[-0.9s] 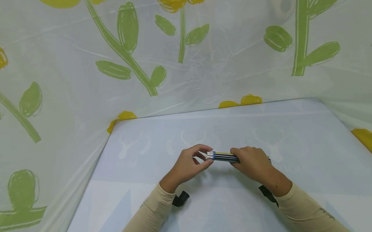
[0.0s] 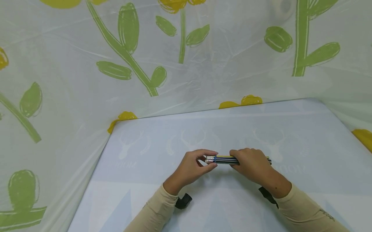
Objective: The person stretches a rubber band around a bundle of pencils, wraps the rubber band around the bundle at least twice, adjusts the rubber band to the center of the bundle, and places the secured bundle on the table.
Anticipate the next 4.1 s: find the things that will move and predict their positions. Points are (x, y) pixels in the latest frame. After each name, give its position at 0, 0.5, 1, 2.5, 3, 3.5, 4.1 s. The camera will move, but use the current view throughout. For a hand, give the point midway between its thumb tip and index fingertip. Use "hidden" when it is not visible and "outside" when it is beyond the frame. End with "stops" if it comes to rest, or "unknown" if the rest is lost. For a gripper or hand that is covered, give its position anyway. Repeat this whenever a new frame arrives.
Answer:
bundle of striped pencils: (238, 160) (237, 162) (235, 164) (235, 167) (234, 168) (233, 166) (235, 169)
blue rubber band: (215, 159) (215, 161) (216, 164) (220, 166) (220, 167) (220, 164) (223, 169)
left hand: (216, 161) (218, 163) (223, 166) (223, 169) (224, 169) (218, 167) (224, 170)
right hand: (232, 165) (231, 167) (229, 168) (228, 171) (226, 173) stops

